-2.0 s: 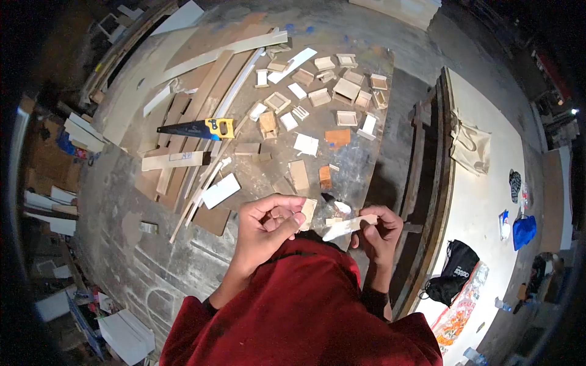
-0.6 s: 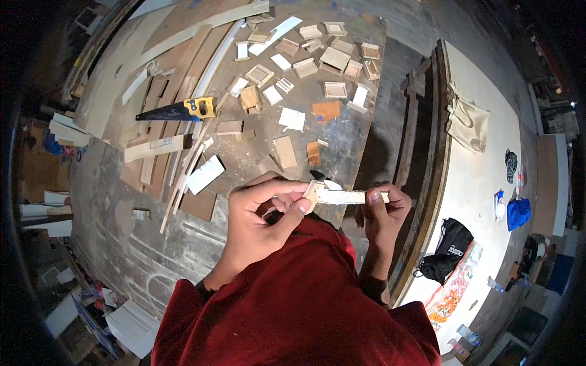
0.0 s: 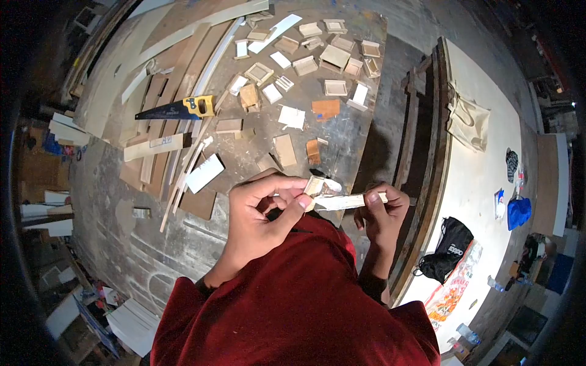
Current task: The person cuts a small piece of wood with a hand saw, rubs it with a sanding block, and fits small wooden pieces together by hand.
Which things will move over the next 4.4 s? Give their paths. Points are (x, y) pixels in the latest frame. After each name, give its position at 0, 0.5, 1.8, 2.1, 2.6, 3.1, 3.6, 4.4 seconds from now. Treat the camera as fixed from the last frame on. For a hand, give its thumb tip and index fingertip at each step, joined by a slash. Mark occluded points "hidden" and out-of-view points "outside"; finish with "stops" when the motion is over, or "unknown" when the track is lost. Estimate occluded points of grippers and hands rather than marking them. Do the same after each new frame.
right hand: (370, 191)/(363, 200) (374, 187)/(367, 198) (363, 218)/(366, 206) (365, 211)/(368, 200) (363, 211)/(364, 200) (363, 209)/(364, 198) (358, 214)/(360, 203) (380, 197)/(370, 210)

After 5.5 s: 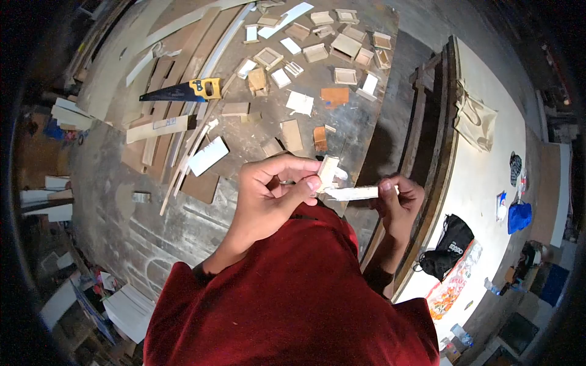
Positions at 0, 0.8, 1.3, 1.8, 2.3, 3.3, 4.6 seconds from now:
small wooden assembly: (327, 173) (328, 166) (325, 165) (327, 168) (324, 166) (320, 177) (309, 185)
narrow sanding stick: (361, 192) (361, 186) (362, 185) (368, 172) (366, 177) (357, 191) (353, 196)
left hand: (317, 181)/(320, 164) (316, 175)/(320, 159) (313, 173)/(317, 158) (316, 176)/(319, 160) (311, 173)/(315, 158) (307, 185)/(311, 167) (298, 195)/(300, 178)
right hand: (384, 180)/(376, 190) (386, 169)/(379, 184) (385, 171)/(378, 181) (393, 159)/(387, 176) (385, 164)/(380, 172) (381, 176)/(372, 185) (378, 180)/(372, 191)

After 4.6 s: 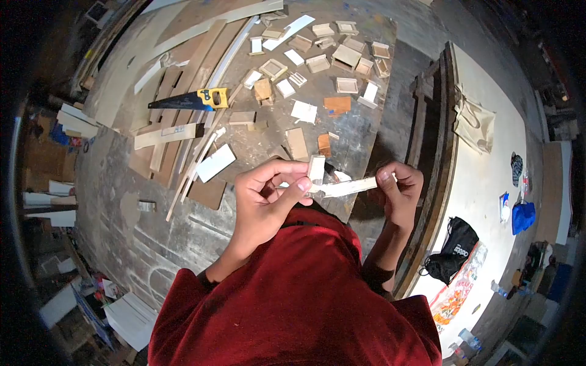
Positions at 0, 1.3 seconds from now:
small wooden assembly: (316, 173) (327, 154)
narrow sanding stick: (357, 186) (369, 161)
left hand: (306, 182)/(307, 167) (318, 161)/(319, 149)
right hand: (379, 170)/(374, 181) (394, 156)/(384, 162)

